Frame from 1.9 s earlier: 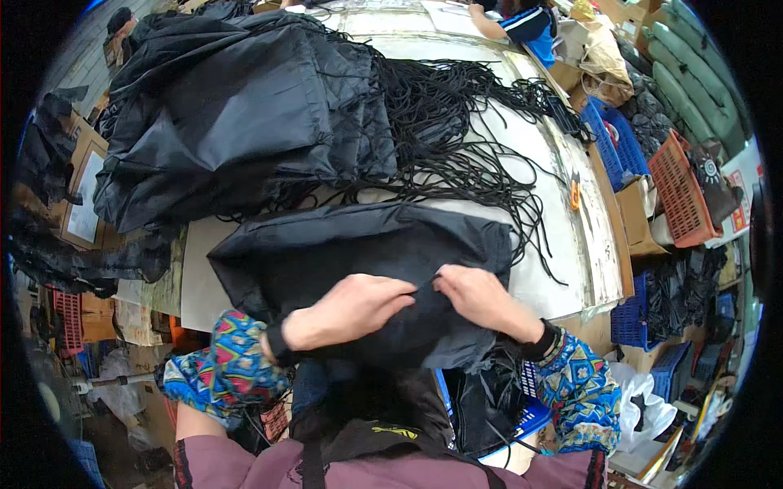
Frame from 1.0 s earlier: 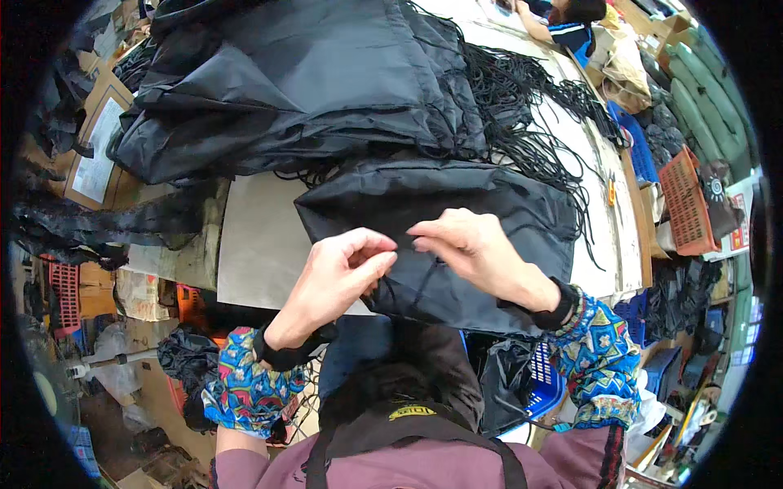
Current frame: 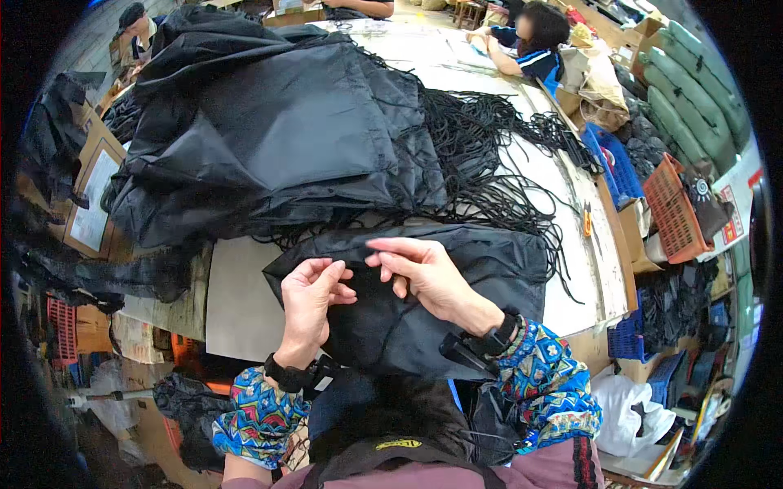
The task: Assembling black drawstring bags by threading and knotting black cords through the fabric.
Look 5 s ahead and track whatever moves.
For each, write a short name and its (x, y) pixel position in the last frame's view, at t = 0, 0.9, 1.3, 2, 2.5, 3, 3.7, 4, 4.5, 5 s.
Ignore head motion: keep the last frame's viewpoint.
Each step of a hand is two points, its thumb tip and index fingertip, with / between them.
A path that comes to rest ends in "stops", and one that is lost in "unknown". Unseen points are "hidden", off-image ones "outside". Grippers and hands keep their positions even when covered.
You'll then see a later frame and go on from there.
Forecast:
black drawstring bag: (416, 300) (412, 312) (413, 313) (415, 312) (420, 313) (412, 310) (427, 305) (411, 310) (415, 315) (435, 310)
left hand: (337, 261)/(336, 261) (339, 271)/(347, 289) (342, 272)/(352, 292) (343, 271)/(356, 291) (353, 289)/(356, 279) (339, 272)/(351, 264) (317, 269)/(321, 252) (328, 305)/(334, 296) (344, 314)/(350, 297) (319, 311)/(317, 300)
right hand: (384, 252)/(370, 242) (374, 280)/(372, 276) (365, 288)/(362, 284) (365, 288)/(362, 286) (374, 282)/(368, 284) (398, 299)/(393, 284) (402, 340)/(399, 330) (397, 317)/(397, 308) (365, 313)/(357, 289) (338, 311)/(332, 299)

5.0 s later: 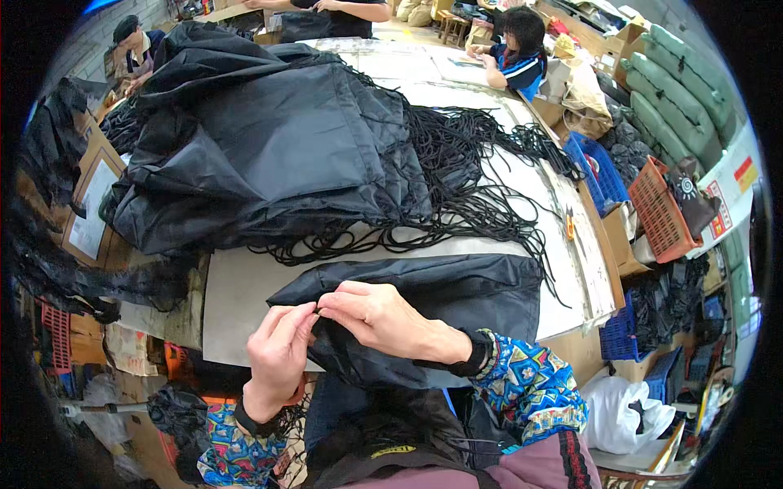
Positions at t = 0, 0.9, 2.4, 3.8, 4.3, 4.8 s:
black drawstring bag: (422, 312) (446, 310) (418, 330) stops
left hand: (312, 316)/(310, 306) (330, 331)/(330, 320) (337, 332)/(341, 323) (340, 334)/(337, 326) (327, 325)/(333, 327) (313, 337)/(322, 339)
right hand: (330, 316)/(323, 305) (335, 309)/(335, 311) (354, 332)/(351, 327) (355, 332)/(354, 324) (358, 339)/(351, 326) (352, 341)/(346, 331)

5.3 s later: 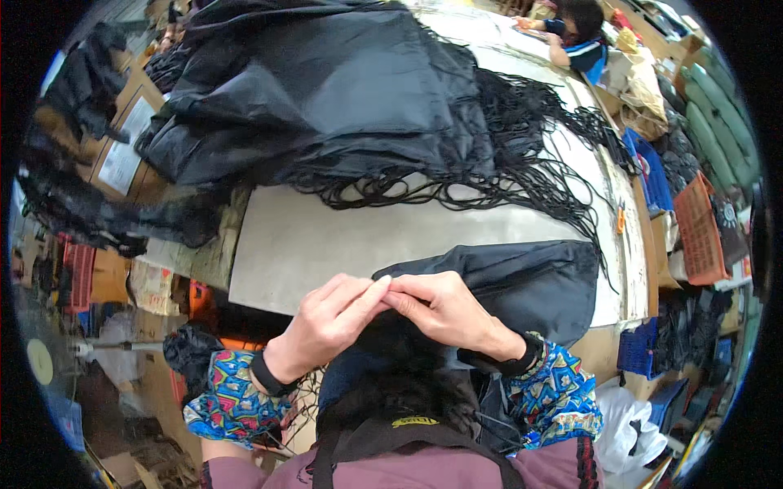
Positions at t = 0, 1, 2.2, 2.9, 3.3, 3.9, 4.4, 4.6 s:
black drawstring bag: (483, 293) (483, 306) (610, 220) stops
black drawstring bag: (324, 92) (324, 92) (324, 92) (349, 184) (454, 259) (445, 259) (442, 258) (450, 252)
left hand: (378, 308)/(388, 279) (329, 285)/(337, 253) (400, 296)/(401, 279) (427, 293)/(439, 321) (353, 364)/(359, 374) (354, 297)/(356, 299) (333, 282)/(337, 295) (361, 277)/(361, 296)
right hand: (389, 299)/(384, 293) (519, 273)/(527, 262) (464, 133)/(472, 128) (472, 310)/(459, 297) (552, 295)/(570, 284) (541, 259)/(542, 237) (479, 258)/(474, 243) (405, 249)/(401, 243)

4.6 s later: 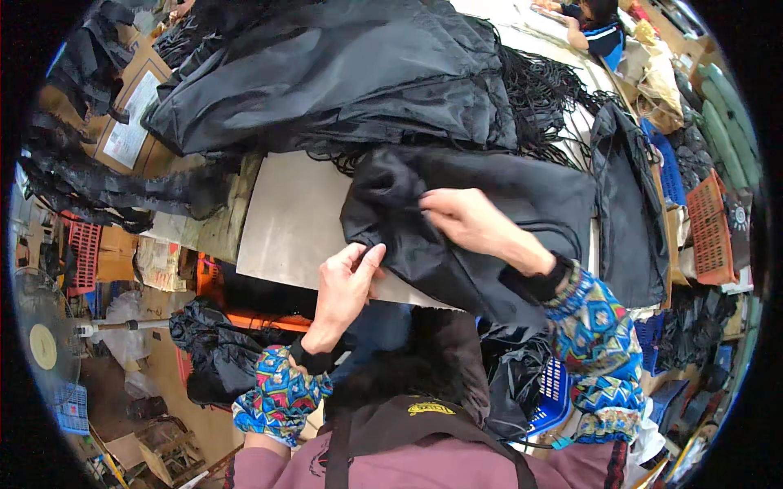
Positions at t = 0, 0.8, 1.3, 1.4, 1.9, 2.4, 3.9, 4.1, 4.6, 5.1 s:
black drawstring bag: (471, 226) (473, 232) (486, 235) stops
left hand: (381, 247)/(379, 267) (367, 293)/(368, 308) (386, 282)/(394, 307) (390, 281)/(398, 308) (401, 306)/(405, 284) (401, 315)/(405, 291) (408, 315)/(413, 293) (403, 314)/(409, 289) (408, 322)/(415, 293) (407, 311)/(411, 291)
right hand: (427, 219)/(422, 213) (427, 216)/(422, 212) (420, 313)/(417, 300) (412, 312)/(412, 300) (416, 305)/(416, 295) (422, 304)/(415, 300) (428, 305)/(419, 303) (431, 303)/(424, 302) (431, 303)/(419, 304) (427, 315)/(413, 306)

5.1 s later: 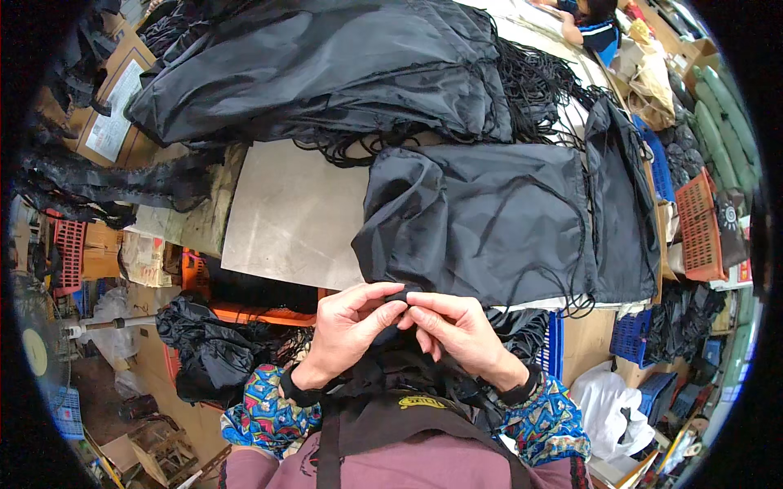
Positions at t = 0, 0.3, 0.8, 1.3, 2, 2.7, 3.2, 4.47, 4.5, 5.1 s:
black drawstring bag: (477, 226) (478, 226) (479, 219) (479, 224) (492, 221) (500, 218) (494, 222) (492, 224) (493, 224) (484, 225)
left hand: (396, 306)/(399, 285) (398, 310)/(402, 287) (369, 294)/(374, 273) (371, 275)/(373, 263) (336, 276)/(341, 270) (295, 283)/(302, 290) (345, 306)/(348, 299) (361, 300)/(364, 287) (362, 301)/(366, 287) (355, 296)/(353, 289)
right hand: (417, 309)/(402, 300) (418, 306)/(407, 302) (484, 271)/(476, 249) (419, 280)/(423, 266) (354, 289)/(346, 254) (366, 275)/(360, 264) (366, 292)/(362, 281) (378, 298)/(374, 284) (379, 298)/(374, 285) (370, 295)/(370, 285)

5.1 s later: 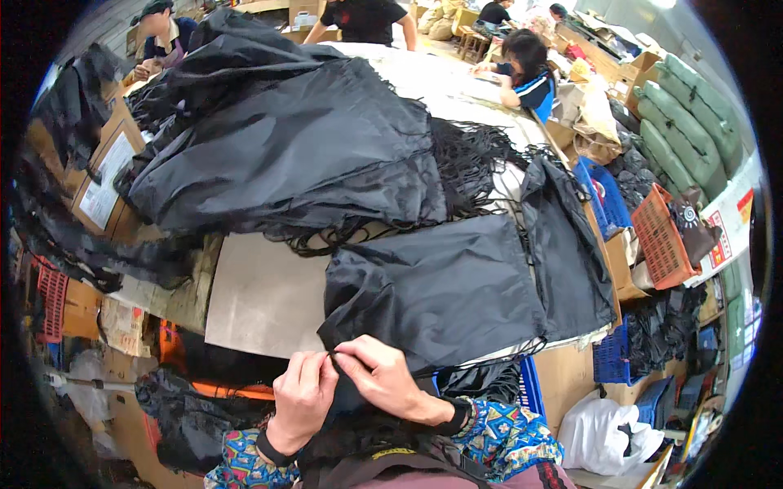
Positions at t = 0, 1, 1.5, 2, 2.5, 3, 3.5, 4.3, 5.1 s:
black drawstring bag: (431, 293) (421, 303) (426, 300) (431, 304) (413, 290) (420, 308) (421, 307) (420, 306) (409, 299)
left hand: (327, 360)/(325, 354) (323, 362)/(318, 359) (342, 368)/(334, 334) (293, 372)/(295, 363) (343, 271)/(312, 241) (333, 323)/(320, 285) (325, 321)/(322, 311) (326, 290)/(321, 289) (323, 249)/(312, 242)
right hand: (339, 358)/(339, 350) (354, 371)/(348, 364) (350, 355)/(346, 347) (345, 392)/(346, 384) (371, 322)/(358, 286) (377, 362)/(362, 318) (361, 356)/(343, 323) (350, 356)/(333, 325) (336, 336)/(328, 295)

